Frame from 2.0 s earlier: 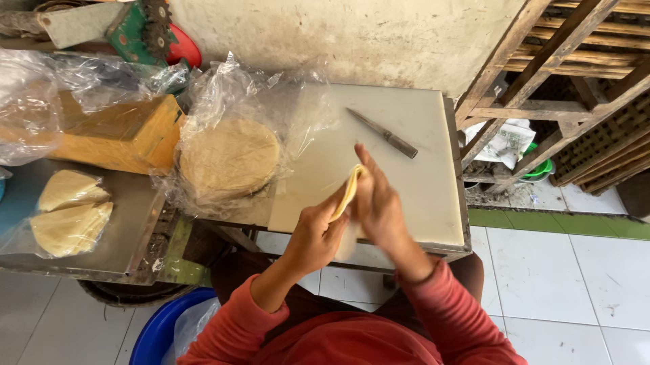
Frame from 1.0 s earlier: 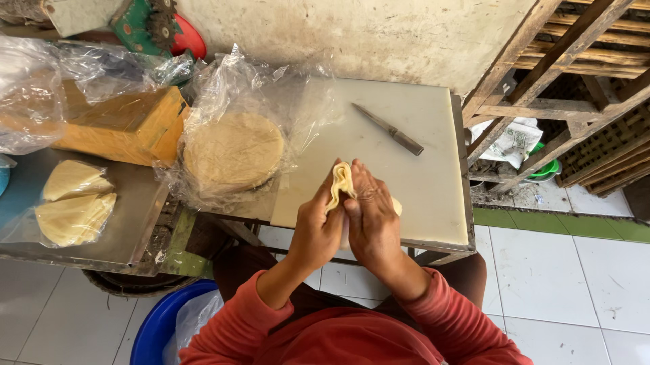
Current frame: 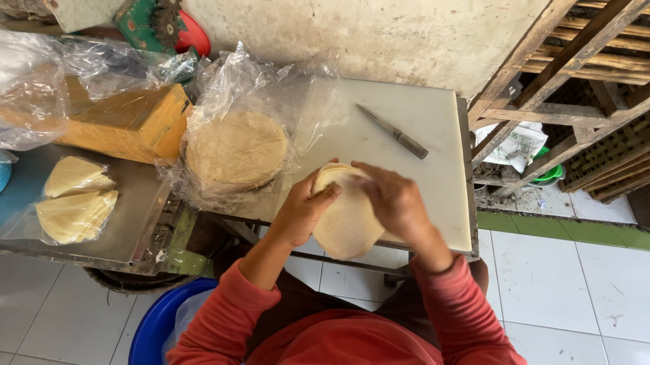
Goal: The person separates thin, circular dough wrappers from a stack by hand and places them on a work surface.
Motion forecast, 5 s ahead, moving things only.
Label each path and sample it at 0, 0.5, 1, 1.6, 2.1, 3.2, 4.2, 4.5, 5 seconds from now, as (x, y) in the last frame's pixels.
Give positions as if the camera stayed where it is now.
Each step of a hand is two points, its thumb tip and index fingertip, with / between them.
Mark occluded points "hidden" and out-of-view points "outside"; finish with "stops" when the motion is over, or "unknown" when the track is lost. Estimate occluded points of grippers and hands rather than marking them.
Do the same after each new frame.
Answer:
small stack of round dough wrappers: (346, 211) (344, 191) (348, 202) (339, 186) (326, 191) (329, 176) (347, 182) (349, 191) (329, 185)
left hand: (338, 187)/(340, 164) (345, 206)/(351, 172) (336, 190)/(339, 166) (338, 202)/(339, 163) (331, 198)/(323, 159) (330, 187)/(329, 151) (348, 201)/(347, 158) (348, 196)/(351, 169) (325, 172)/(330, 158)
right hand: (358, 183)/(355, 163) (357, 170)/(360, 144) (365, 174)/(355, 156) (344, 180)/(357, 152) (328, 189)/(334, 155) (337, 184)/(346, 153) (356, 163)/(363, 134) (363, 155)/(357, 137) (341, 171)/(341, 141)

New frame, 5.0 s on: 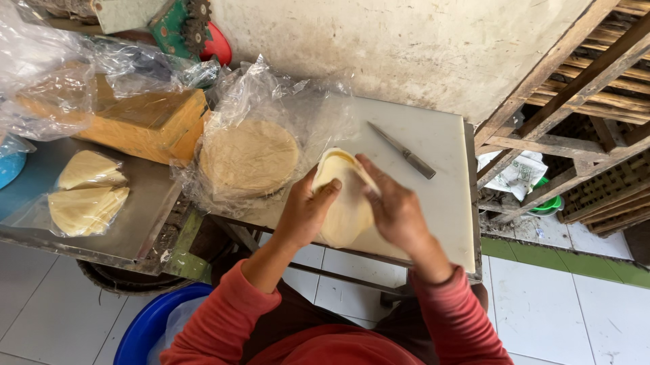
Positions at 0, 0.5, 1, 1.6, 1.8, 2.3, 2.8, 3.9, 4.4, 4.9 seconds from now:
small stack of round dough wrappers: (344, 197) (347, 195) (343, 196) (345, 183) (345, 201) (338, 211) (349, 203) stops
left hand: (340, 183)/(345, 170) (347, 193)/(352, 169) (337, 182)/(334, 150) (343, 198)/(348, 159) (345, 195)/(350, 178) (298, 195)/(316, 194) (318, 213)/(321, 194) (319, 210)/(312, 197) (322, 220)/(321, 219) (321, 220)/(318, 221)
right hand: (359, 184)/(361, 156) (361, 171)/(369, 142) (356, 185)/(361, 153) (357, 183)/(361, 152) (359, 178)/(358, 161) (336, 170)/(338, 164) (320, 212)/(324, 206) (332, 205)/(330, 209) (328, 215)/(329, 201) (329, 217)/(329, 205)

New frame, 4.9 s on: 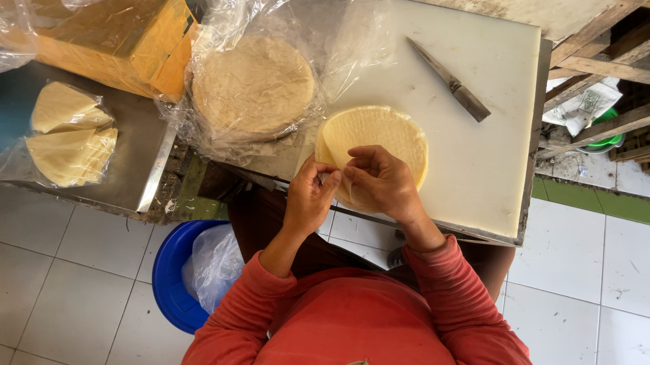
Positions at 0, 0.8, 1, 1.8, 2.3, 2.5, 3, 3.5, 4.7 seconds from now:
small stack of round dough wrappers: (373, 157) (372, 156) (371, 156) (373, 155) (372, 159) (372, 159) (375, 158) (364, 162) (361, 147)
thin round dough wrapper: (376, 152) (377, 151) (377, 151) (378, 150) (380, 154) (381, 153) (382, 155) (405, 152) (526, 191)
left hand: (340, 174)/(336, 174) (337, 174)/(338, 175) (334, 171)/(335, 169) (337, 167)/(328, 171) (335, 163)/(331, 159) (333, 163)/(346, 154) (334, 163)/(331, 142) (332, 160)/(329, 139) (424, 115)/(454, 93)
right hand: (350, 170)/(350, 153) (350, 168)/(353, 155) (351, 166)/(355, 154) (343, 159)/(345, 150) (360, 157)/(351, 149) (365, 157)/(354, 150) (338, 142)/(342, 140) (450, 118)/(448, 118) (594, 191)/(579, 189)

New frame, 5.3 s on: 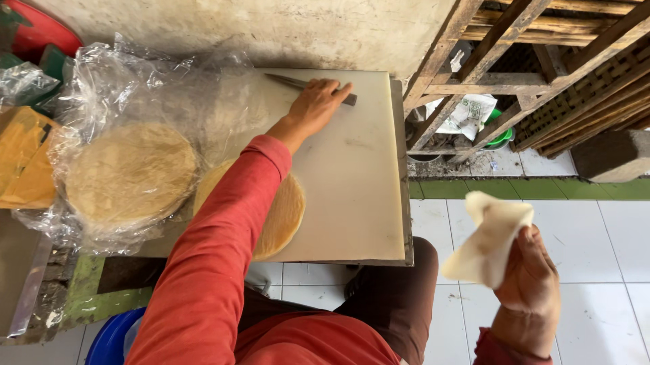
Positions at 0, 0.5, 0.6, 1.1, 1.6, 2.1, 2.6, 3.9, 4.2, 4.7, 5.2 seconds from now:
small stack of round dough wrappers: (262, 210) (262, 210) (262, 210) (262, 210) (262, 210) (262, 210) (262, 210) (270, 202) (255, 203) (242, 212) (253, 212)
thin round dough wrapper: (487, 238) (434, 155) (381, 155) (342, 203) (348, 203) (348, 199) (353, 204) stops
left hand: (329, 102)/(351, 83) (226, 193)/(202, 186) (228, 201)/(204, 190) (229, 208)/(202, 205) (286, 224)/(273, 210) (235, 222)/(213, 207) (263, 246)/(252, 230) (222, 201)/(209, 195) (204, 213)/(200, 209) (182, 252)/(193, 246) (194, 250)/(203, 242)
right hand: (528, 232)/(514, 224) (431, 169)/(427, 164) (373, 194)/(371, 182) (346, 247)/(345, 237) (379, 184)/(378, 180) (382, 183)/(394, 174) (382, 198)/(392, 167) (235, 274)/(234, 250) (241, 274)/(229, 254) (191, 265)/(192, 253) (196, 250)/(207, 241)

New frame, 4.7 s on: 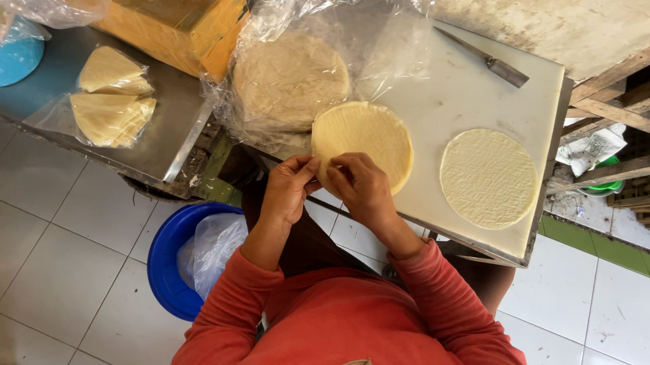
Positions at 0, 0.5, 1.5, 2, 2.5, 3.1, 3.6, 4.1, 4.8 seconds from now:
small stack of round dough wrappers: (363, 147) (370, 150) (350, 155) (354, 156) (354, 147) (352, 146) (354, 146) (353, 146) (364, 148)
thin round dough wrapper: hidden (367, 147) (369, 139) (370, 143) (403, 137) (559, 158) (491, 170) (493, 175) (494, 176)
left hand: (313, 159)/(321, 158) (328, 161)/(333, 158) (327, 143)/(329, 141) (339, 128)/(343, 122) (329, 119)/(331, 118) (329, 120)/(329, 121) (327, 120)/(327, 123) (327, 121)/(325, 127) (317, 152)/(328, 147)
right hand: (333, 171)/(335, 161) (337, 160)/(342, 158) (392, 133)/(386, 138) (373, 124)/(377, 129) (445, 112)/(434, 111) (643, 136)/(618, 130) (470, 195)/(468, 189) (473, 212)/(478, 200) (367, 185)/(370, 170)

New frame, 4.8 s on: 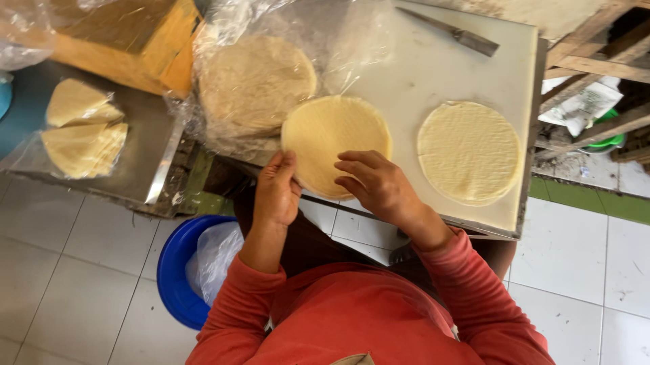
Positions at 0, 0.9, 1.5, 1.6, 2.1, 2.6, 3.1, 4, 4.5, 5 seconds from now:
small stack of round dough wrappers: (336, 145) (342, 150) (336, 150) (337, 150) (337, 149) (336, 150) (335, 150) (325, 155) (330, 152) (319, 164)
thin round dough wrapper: hidden (343, 147) (339, 145) (339, 144) (340, 144) (339, 145) (340, 143) (359, 127) (460, 108) (318, 136)
left hand: (289, 156)/(300, 149) (297, 165)/(305, 164) (324, 183)/(317, 169) (323, 182)/(314, 169) (324, 180)/(315, 173) (323, 179)/(316, 173) (322, 180)/(313, 165) (308, 156)/(295, 130) (302, 153)/(294, 124) (253, 130)/(312, 118)
right hand: (340, 182)/(340, 166) (320, 176)/(317, 171) (327, 164)/(323, 163) (330, 167)/(324, 162) (335, 174)/(330, 162) (336, 180)/(329, 164) (344, 168)/(338, 151) (385, 82)/(380, 89) (530, 46)/(522, 52) (326, 177)/(314, 173)

